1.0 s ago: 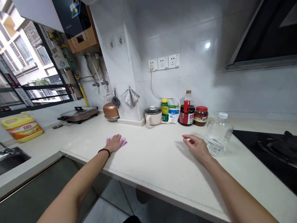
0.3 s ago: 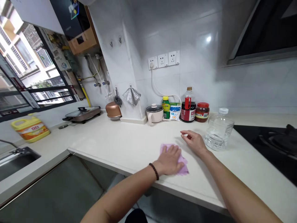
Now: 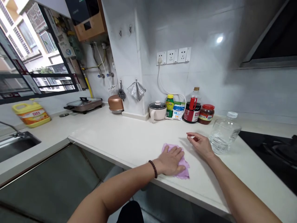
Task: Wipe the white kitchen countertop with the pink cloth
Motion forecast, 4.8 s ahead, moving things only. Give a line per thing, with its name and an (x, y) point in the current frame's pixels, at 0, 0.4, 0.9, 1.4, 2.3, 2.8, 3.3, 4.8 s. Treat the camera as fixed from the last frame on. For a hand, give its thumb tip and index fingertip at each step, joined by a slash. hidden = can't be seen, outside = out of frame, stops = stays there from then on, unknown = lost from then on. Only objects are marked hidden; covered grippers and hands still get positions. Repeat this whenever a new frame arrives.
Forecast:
pink cloth: (175, 161) (125, 141) (113, 143) (158, 160) (170, 143) (168, 141) (132, 134) (156, 131)
left hand: (185, 168)/(184, 153) (132, 141)/(131, 135) (121, 141)/(119, 136) (166, 167)/(169, 153) (175, 140)/(170, 131) (178, 145)/(170, 135) (140, 133)/(134, 129) (162, 133)/(158, 127)

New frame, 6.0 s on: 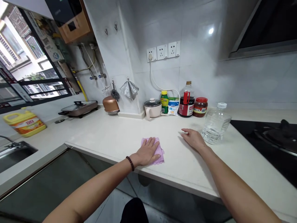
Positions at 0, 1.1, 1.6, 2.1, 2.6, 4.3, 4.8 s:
pink cloth: (153, 151) (164, 128) (170, 149) (176, 144) (177, 127) (187, 128) (175, 127)
left hand: (161, 156)/(159, 143) (171, 129)/(166, 124) (180, 156)/(176, 142) (184, 150)/(182, 138) (184, 133)/(182, 124) (194, 132)/(191, 124) (184, 132)/(181, 124)
right hand: (183, 135)/(182, 131) (183, 134)/(182, 129) (183, 134)/(183, 129) (184, 133)/(183, 128) (186, 132)/(183, 126) (178, 130)/(174, 129) (182, 130)/(178, 129)

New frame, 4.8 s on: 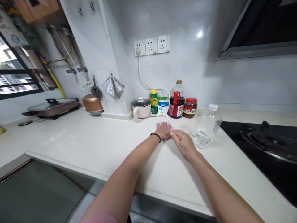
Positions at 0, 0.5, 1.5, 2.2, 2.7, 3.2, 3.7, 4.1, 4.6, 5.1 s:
pink cloth: (165, 129) (138, 132) (113, 130) (104, 150) (135, 157) (100, 150) (71, 146) (118, 135) (138, 132) (120, 127)
left hand: (174, 134)/(170, 125) (145, 132)/(142, 126) (120, 129)/(116, 126) (113, 149)/(109, 142) (143, 162)/(140, 146) (109, 150)/(105, 141) (84, 141)/(75, 142) (126, 134)/(120, 130) (145, 133)/(141, 127) (128, 126)/(123, 123)

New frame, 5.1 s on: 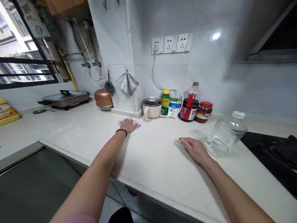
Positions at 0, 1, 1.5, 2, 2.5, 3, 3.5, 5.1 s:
pink cloth: (129, 125) (162, 128) (174, 129) (182, 152) (148, 132) (168, 131) (188, 131) (184, 146)
left hand: (138, 124)/(132, 121) (171, 131)/(165, 125) (181, 133)/(177, 125) (191, 160)/(191, 145) (156, 133)/(151, 127) unknown
right hand: (183, 141)/(179, 140) (177, 139)/(172, 137) (179, 137)/(174, 134) (186, 136)/(181, 134) (185, 135)/(180, 133) (187, 134)/(182, 132) (184, 136)/(179, 133) (187, 135)/(182, 133)

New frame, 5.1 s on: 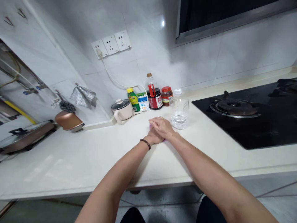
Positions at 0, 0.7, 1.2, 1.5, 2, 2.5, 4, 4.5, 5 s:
pink cloth: (155, 132) (119, 145) (167, 152) (168, 157) (108, 169) (120, 167) (130, 151) (130, 143) (129, 148)
left hand: (168, 134)/(168, 124) (126, 144)/(123, 137) (178, 158)/(172, 138) (180, 166)/(175, 143) (115, 175)/(118, 156) (126, 178)/(130, 155) (139, 152)/(134, 140) (140, 143)/(133, 135) (137, 150)/(131, 139)
right hand: (150, 122)/(148, 123) (154, 120)/(152, 121) (154, 120)/(151, 121) (155, 121)/(153, 122) (154, 122)/(153, 123) (151, 122)/(150, 123) (124, 165)/(134, 171) unknown

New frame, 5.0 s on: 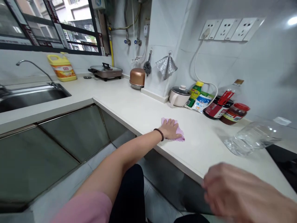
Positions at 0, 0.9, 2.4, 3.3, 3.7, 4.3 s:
pink cloth: (173, 129) (163, 112) (160, 119) (163, 128) (183, 141) (210, 156)
left hand: (182, 136)/(177, 125) (170, 114)/(165, 108) (169, 123)/(164, 116) (172, 135)/(168, 125) (196, 151)/(189, 136) (228, 171)/(217, 151)
right hand: (211, 190)/(206, 193) (206, 128)/(203, 134) outside (285, 203)/(291, 194) (280, 200)/(285, 192) (285, 204)/(289, 194)

